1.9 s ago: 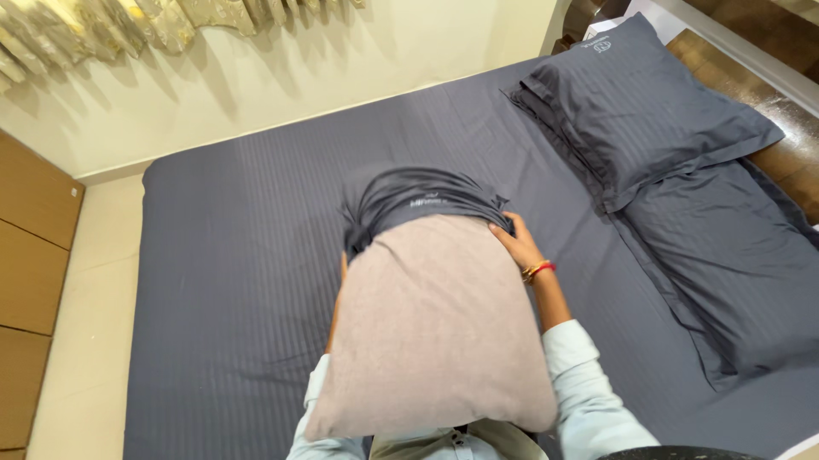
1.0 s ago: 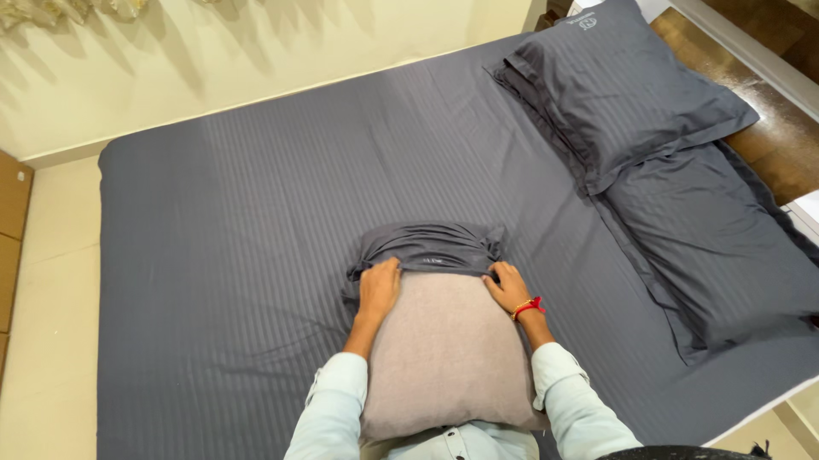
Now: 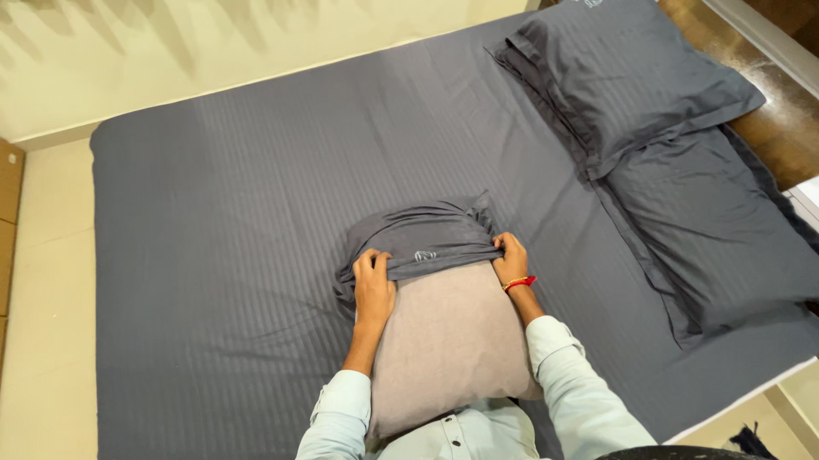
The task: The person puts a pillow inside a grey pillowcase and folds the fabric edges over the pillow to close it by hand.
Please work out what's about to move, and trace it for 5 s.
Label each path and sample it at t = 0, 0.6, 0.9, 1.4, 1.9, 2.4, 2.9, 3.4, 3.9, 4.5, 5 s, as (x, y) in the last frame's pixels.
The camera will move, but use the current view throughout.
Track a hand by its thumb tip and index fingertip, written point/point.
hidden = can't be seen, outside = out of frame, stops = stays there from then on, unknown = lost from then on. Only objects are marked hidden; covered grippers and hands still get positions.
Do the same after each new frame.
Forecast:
beige pillow: (448, 339) (441, 349) (439, 351) (431, 349) (437, 350) stops
left hand: (384, 279)/(387, 256) (407, 293)/(405, 281) (391, 268)/(382, 245) (388, 270)/(387, 270) (400, 264)/(396, 260) (394, 251)/(393, 249) (400, 252)/(399, 253) (397, 243)/(397, 243) (407, 252)/(407, 252) (390, 244)/(385, 229) (365, 233)/(364, 233)
right hand: (502, 256)/(500, 246) (448, 259)/(446, 250) (460, 264)/(468, 268) (429, 250)/(431, 248) (442, 251)/(443, 253) (439, 255)/(444, 254) (432, 250)/(436, 247) (415, 255)/(420, 243) (422, 259)/(427, 263) (418, 258)/(427, 263) (412, 261)/(419, 257)

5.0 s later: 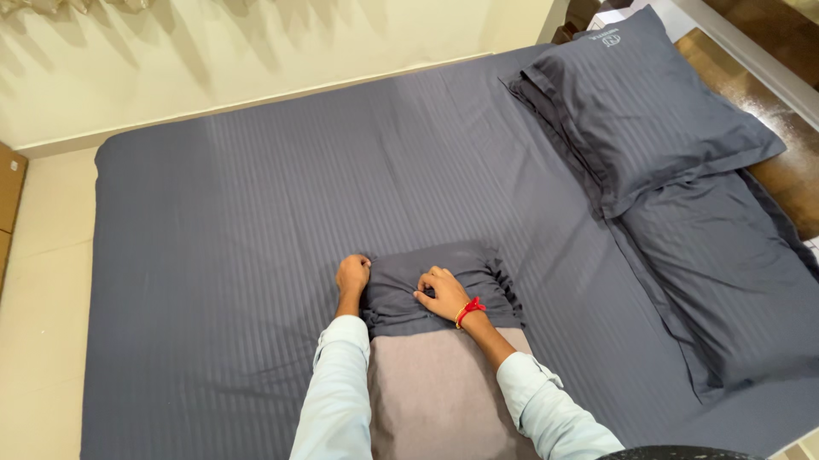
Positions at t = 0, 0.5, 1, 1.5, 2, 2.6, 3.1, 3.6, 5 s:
beige pillow: (438, 383) (423, 370) (420, 374) (423, 390) (423, 396) (424, 398) (427, 396) (438, 387) (441, 357)
grey pillowcase with logo: (429, 281) (419, 279) (410, 280) (417, 301) (419, 297) (410, 295) (412, 287) (424, 282) (426, 251)
left hand: (367, 260)/(367, 259) (367, 234)/(367, 235) (368, 253)/(367, 253) (366, 291)/(361, 280) (363, 293)/(361, 290) (372, 299)/(363, 288) (385, 300)/(381, 294) (404, 299)/(399, 300) (392, 272)/(379, 264)
right hand: (415, 295)/(422, 291) (397, 238)/(397, 229) (401, 248)/(403, 253) (393, 288)/(395, 274) (400, 291)/(409, 290) (405, 293)/(407, 295) (410, 293)/(414, 294) (461, 279)/(462, 280) (479, 273)/(496, 254)

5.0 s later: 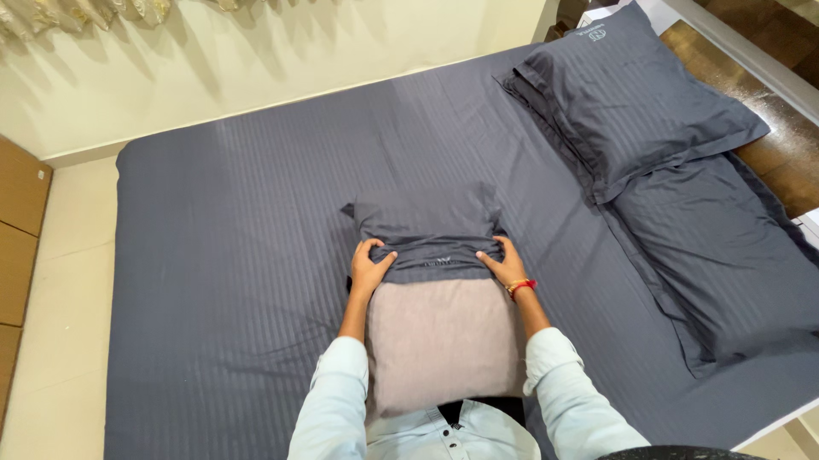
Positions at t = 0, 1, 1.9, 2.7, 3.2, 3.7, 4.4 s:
beige pillow: (444, 335) (440, 335) (446, 330) (438, 351) (438, 354) (439, 351) (437, 358)
grey pillowcase with logo: (427, 235) (423, 239) (427, 242) (422, 256) (420, 255) (425, 258) (418, 261)
left hand: (395, 255)/(383, 247) (406, 280)/(404, 277) (364, 303)/(355, 297) (394, 300)/(394, 289) (396, 295)/(394, 297) (384, 280)/(383, 277) (386, 281)/(381, 277)
right hand: (478, 255)/(494, 237) (436, 280)/(438, 268) (506, 289)/(507, 280) (482, 300)/(476, 300) (438, 281)/(440, 269) (442, 278)/(446, 270) (435, 268)/(438, 272)

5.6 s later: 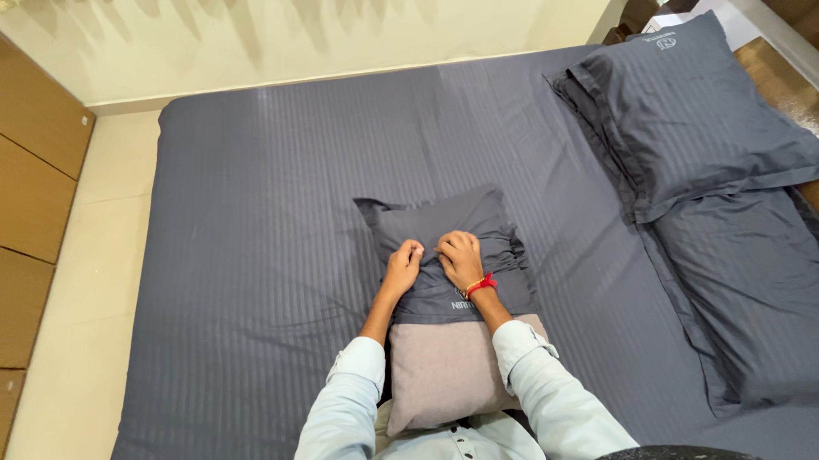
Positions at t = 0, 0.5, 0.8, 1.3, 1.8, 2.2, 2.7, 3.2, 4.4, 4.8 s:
beige pillow: (445, 365) (450, 372) (448, 373) (446, 374) (447, 372) (445, 373) (441, 367) (456, 362) (464, 362) (458, 329)
grey pillowcase with logo: (438, 256) (444, 253) (442, 255) (437, 257) (438, 263) (438, 266) (438, 262) (447, 261) (452, 261) (444, 237)
left hand: (421, 251)/(421, 249) (419, 253)/(416, 245) (411, 249)/(410, 246) (401, 251)/(393, 243) (400, 258)/(396, 248) (398, 264)/(397, 262) (417, 259)/(411, 250) (440, 258)/(428, 252) (423, 269)/(400, 253) (415, 249)/(397, 235)
right hand: (440, 256)/(439, 250) (440, 261)/(445, 264) (436, 264)/(439, 265) (442, 260)/(446, 267) (445, 258)/(449, 263) (443, 256)/(445, 256) (434, 254)/(437, 254) (477, 258)/(482, 261) (522, 298)/(525, 287) (504, 283)/(506, 262)

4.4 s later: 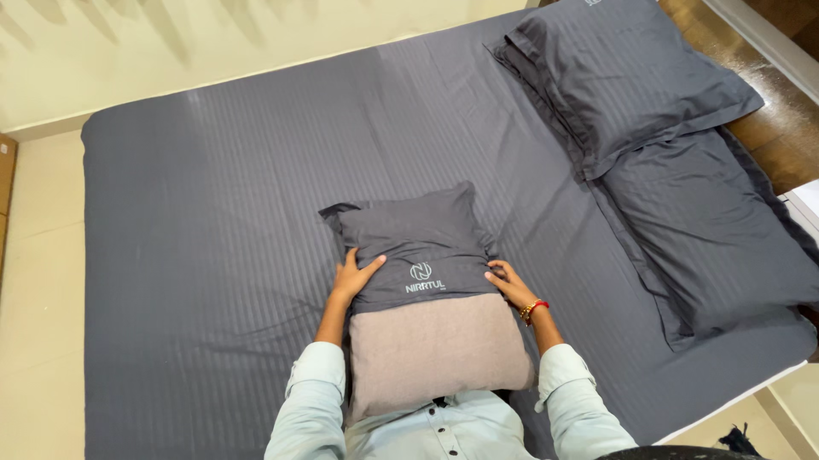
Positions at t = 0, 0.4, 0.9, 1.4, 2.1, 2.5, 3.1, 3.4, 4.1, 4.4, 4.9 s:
beige pillow: (438, 345) (427, 314) (417, 329) (415, 330) (413, 339) (411, 337) (416, 334) (427, 330) (451, 331) (448, 334) (443, 336)
grey pillowcase with logo: (413, 248) (402, 225) (399, 235) (403, 235) (401, 240) (398, 239) (394, 237) (392, 234) (406, 235) (409, 235) (415, 236)
left hand: (384, 260)/(360, 247) (374, 241)/(355, 229) (359, 289)/(350, 263) (357, 283)/(357, 278) (363, 308)/(366, 300) (367, 271)/(363, 266) (382, 266)/(382, 262) (388, 279)/(390, 278) (460, 267)/(446, 249) (439, 257)/(436, 258) (452, 268)/(443, 258)
right hand: (487, 274)/(489, 263) (466, 262)/(465, 242) (431, 281)/(437, 263) (395, 289)/(395, 266) (396, 268)/(400, 260) (398, 268)/(400, 269) (406, 270)/(408, 264) (446, 256)/(449, 254) (475, 260)/(475, 264) (474, 264)/(475, 263) (491, 280)/(492, 263)

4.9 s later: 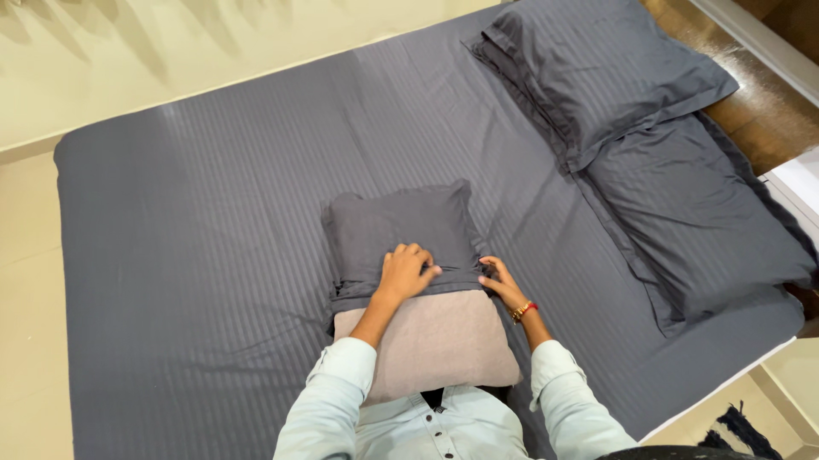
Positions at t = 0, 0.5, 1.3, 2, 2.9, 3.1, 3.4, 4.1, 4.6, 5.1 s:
beige pillow: (435, 340) (410, 328) (419, 328) (405, 338) (400, 367) (396, 366) (396, 369) (399, 373) (405, 372) (414, 377)
grey pillowcase with logo: (402, 240) (404, 236) (404, 235) (402, 242) (396, 256) (394, 259) (395, 260) (392, 257) (389, 262) (387, 268)
left hand: (440, 271)/(431, 261) (469, 350)/(476, 288) (402, 288)/(398, 256) (340, 286)/(340, 271) (339, 297)/(334, 280) (344, 279)/(343, 275) (345, 294)/(341, 286) (351, 281)/(348, 275) (355, 278)/(351, 272) (374, 287)/(371, 286)
right hand: (480, 280)/(481, 262) (481, 281)/(484, 277) (446, 282)/(454, 278) (387, 287)/(397, 287) (362, 276)/(360, 275) (359, 270)/(361, 268) (361, 263)/(363, 265) (364, 269)/(365, 271) (377, 265)/(380, 266) (400, 267)/(405, 266)

